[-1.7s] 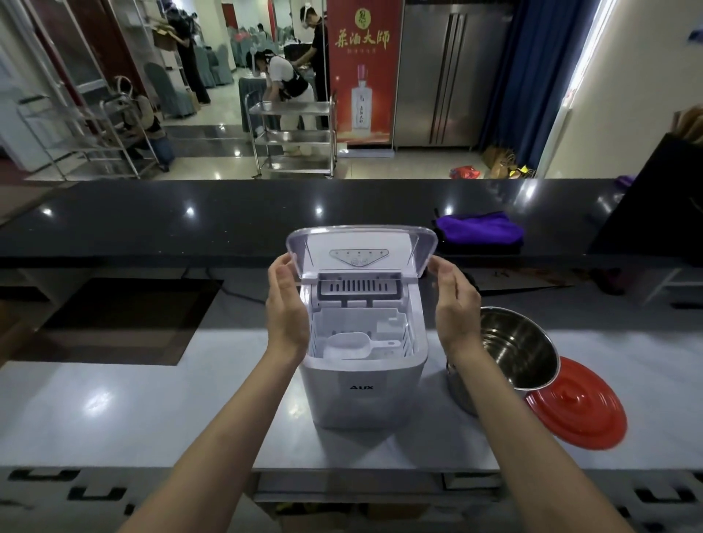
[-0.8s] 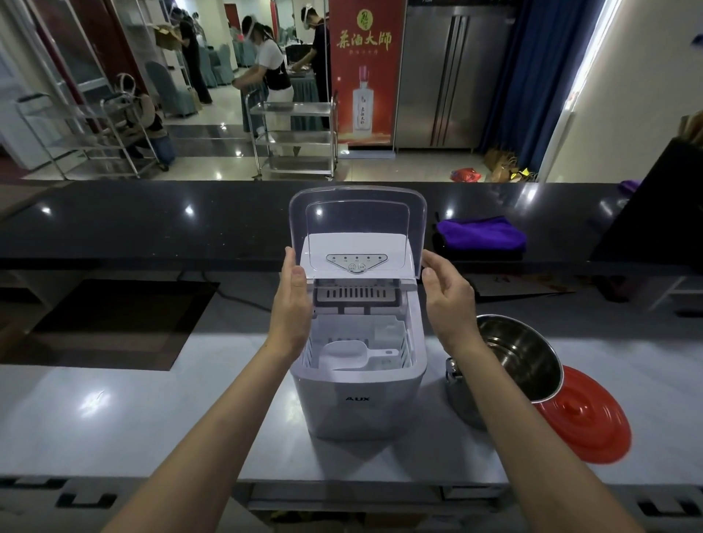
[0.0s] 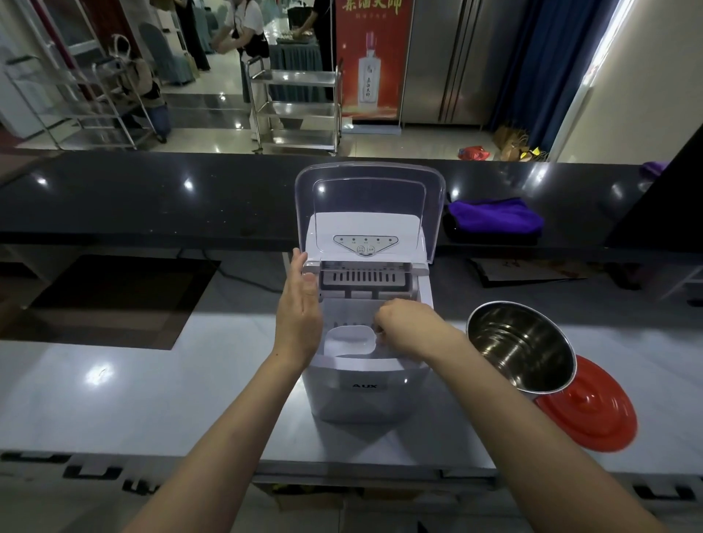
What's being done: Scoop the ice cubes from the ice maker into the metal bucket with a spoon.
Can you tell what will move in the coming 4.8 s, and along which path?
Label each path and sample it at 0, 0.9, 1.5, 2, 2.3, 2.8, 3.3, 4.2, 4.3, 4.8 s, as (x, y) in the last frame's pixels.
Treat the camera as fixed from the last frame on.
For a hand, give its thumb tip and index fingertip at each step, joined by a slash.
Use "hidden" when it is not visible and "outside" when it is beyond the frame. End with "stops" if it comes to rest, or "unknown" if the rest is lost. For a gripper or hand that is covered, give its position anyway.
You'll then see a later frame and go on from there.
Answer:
white plastic ice scoop: (356, 341) (400, 330) (370, 341) (347, 343) (346, 331) (354, 319) (360, 311) (492, 306) (507, 316) (535, 351)
left hand: (309, 272)/(304, 248) (306, 270)/(307, 253) (299, 273)/(306, 259) (297, 273)/(301, 261) (298, 271)/(302, 260) (298, 272)/(303, 261) (298, 272)/(303, 262) (406, 289)/(410, 281) (416, 291)/(420, 284) (423, 293)/(427, 287)
right hand: (386, 336)/(388, 336) (426, 304)/(414, 303) (388, 319)/(385, 322) (371, 338)/(375, 350) (379, 327)/(381, 336) (383, 318)/(386, 326) (395, 313)/(392, 324) (516, 318)/(515, 330) (532, 329)/(529, 342) (557, 360)/(554, 366)

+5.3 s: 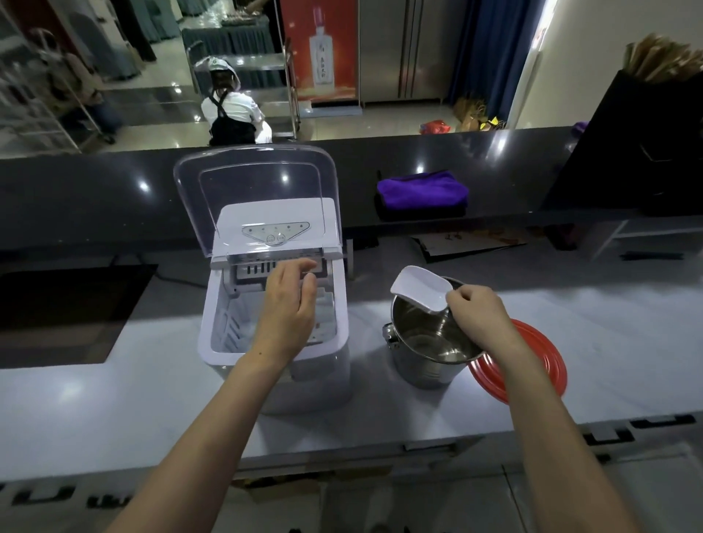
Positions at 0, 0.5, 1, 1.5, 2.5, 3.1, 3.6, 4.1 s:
white plastic ice scoop: (424, 289) (343, 281) (301, 307) (294, 328) (262, 323) (262, 297) (326, 273) (429, 297)
left hand: (308, 276)/(314, 269) (240, 276)/(246, 268) (217, 281)/(225, 275) (208, 283)/(221, 278) (203, 282)/(219, 279) (199, 276)/(215, 274) (254, 262)/(266, 261) (346, 274)/(352, 266)
right hand: (454, 295)/(453, 313) (374, 280)/(374, 296) (321, 287)/(328, 297) (304, 304)/(303, 303) (297, 315)/(297, 325) (300, 295)/(304, 299) (362, 276)/(366, 294) (460, 300)/(458, 315)

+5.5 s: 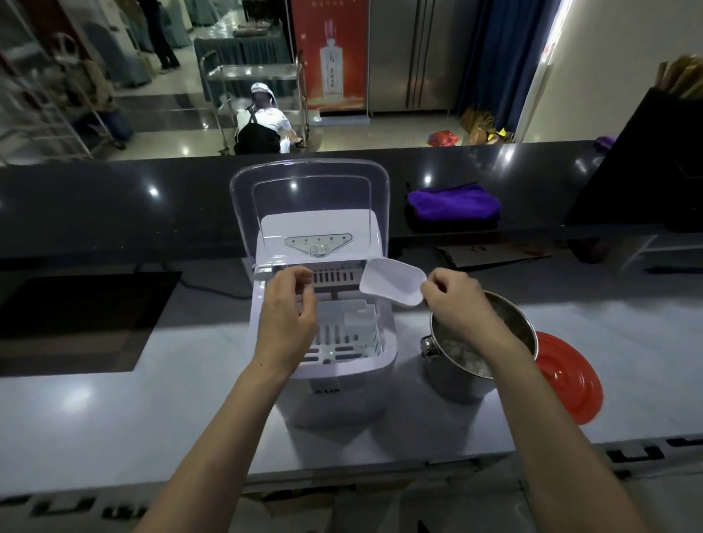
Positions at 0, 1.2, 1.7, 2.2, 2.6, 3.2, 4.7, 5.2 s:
white plastic ice scoop: (395, 282) (306, 330) (303, 336) (303, 348) (304, 352) (309, 314) (491, 331) (434, 290)
left hand: (308, 286)/(312, 276) (252, 300)/(262, 291) (251, 300)/(262, 291) (252, 299)/(262, 291) (252, 299)/(262, 291) (242, 293)/(254, 286) (377, 297)/(381, 292) (334, 296)/(340, 289)
right hand: (427, 284)/(428, 299) (329, 307)/(331, 313) (322, 308)/(317, 309) (332, 329)/(332, 334) (330, 338)/(334, 349) (341, 305)/(345, 320) (520, 334)/(520, 348) (466, 301)/(462, 315)

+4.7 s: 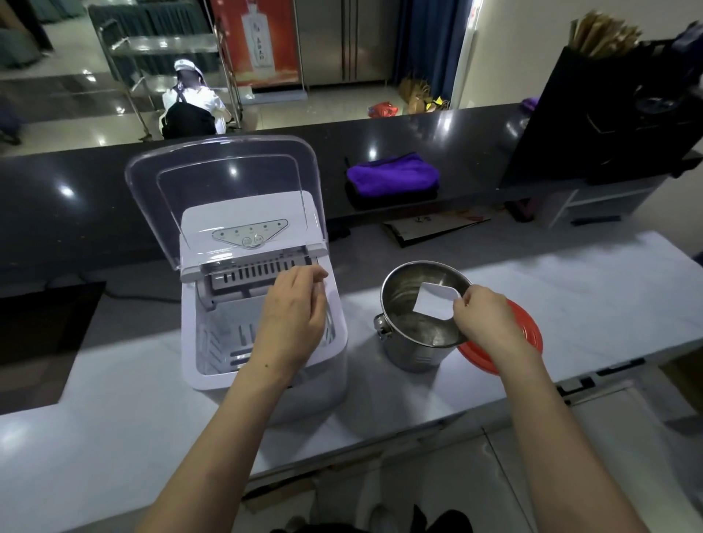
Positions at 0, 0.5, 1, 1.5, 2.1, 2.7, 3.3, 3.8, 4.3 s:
white plastic ice scoop: (438, 301) (378, 269) (296, 296) (282, 315) (305, 329) (302, 330) (301, 331) (289, 334) (281, 341)
left hand: (319, 284)/(324, 278) (271, 289)/(277, 281) (218, 300)/(225, 290) (215, 303)/(222, 293) (209, 301)/(218, 293) (200, 297)/(215, 294) (195, 298)/(211, 294) (196, 298)/(210, 294) (189, 297)/(206, 291)
right hand: (464, 300)/(466, 313) (409, 275)/(408, 290) (320, 284)/(330, 288) (294, 303)/(311, 305) (294, 312)/(303, 310) (298, 313)/(319, 310) (298, 308)/(319, 315) (293, 309)/(311, 320) (287, 317)/(309, 328)

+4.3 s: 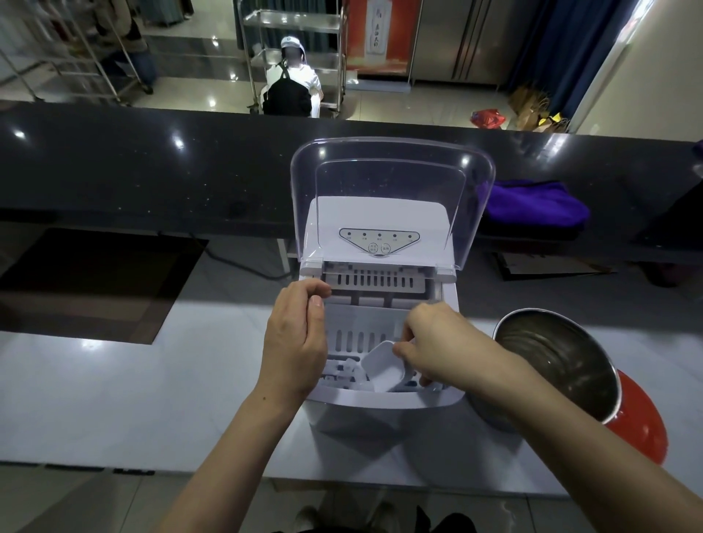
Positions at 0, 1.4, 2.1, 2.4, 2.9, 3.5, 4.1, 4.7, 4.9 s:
white plastic ice scoop: (386, 365) (348, 356) (403, 306) (483, 311) (566, 362) (566, 331) (454, 300) (380, 352) (374, 351)
left hand: (312, 297)/(326, 293) (301, 293)/(318, 287) (336, 288)/(347, 283) (414, 300)/(421, 293) (474, 319)/(482, 311) (452, 315)/(459, 307) (345, 296)/(352, 285) (304, 295)/(316, 287) (303, 295)/(315, 286)
right hand: (396, 341)/(419, 360) (376, 346)/(392, 365) (442, 314)/(446, 344) (530, 326)/(530, 356) (603, 379)/(599, 399) (606, 353)/(603, 378) (493, 308)/(506, 334) (411, 337)/(413, 343) (404, 339)/(399, 340)

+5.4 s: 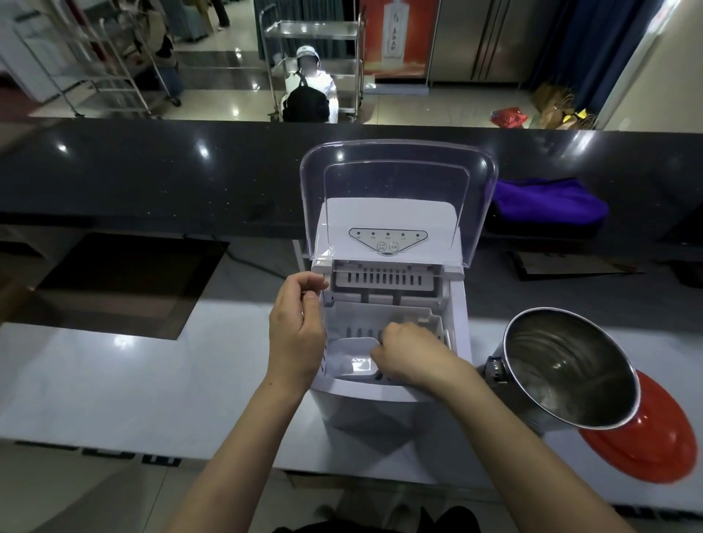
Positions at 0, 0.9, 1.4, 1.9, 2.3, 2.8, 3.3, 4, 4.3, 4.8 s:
white plastic ice scoop: (356, 358) (370, 316) (465, 289) (579, 341) (596, 370) (584, 338) (493, 293) (419, 290) (396, 292) (294, 282)
left hand: (309, 291)/(323, 283) (303, 286)/(319, 281) (374, 288)/(386, 283) (470, 311)/(482, 308) (476, 317)/(487, 312) (458, 311)/(470, 306) (387, 294)/(396, 288) (312, 304)/(319, 296) (296, 319)/(305, 313) (230, 319)/(242, 311)
right hand: (387, 350)/(392, 361) (414, 312)/(420, 334) (511, 300)/(503, 325) (628, 365)/(625, 389) (628, 380)/(636, 406) (625, 366)/(618, 392) (534, 312)/(537, 342) (455, 298)/(460, 326) (431, 303)/(432, 330) (325, 305)/(317, 327)

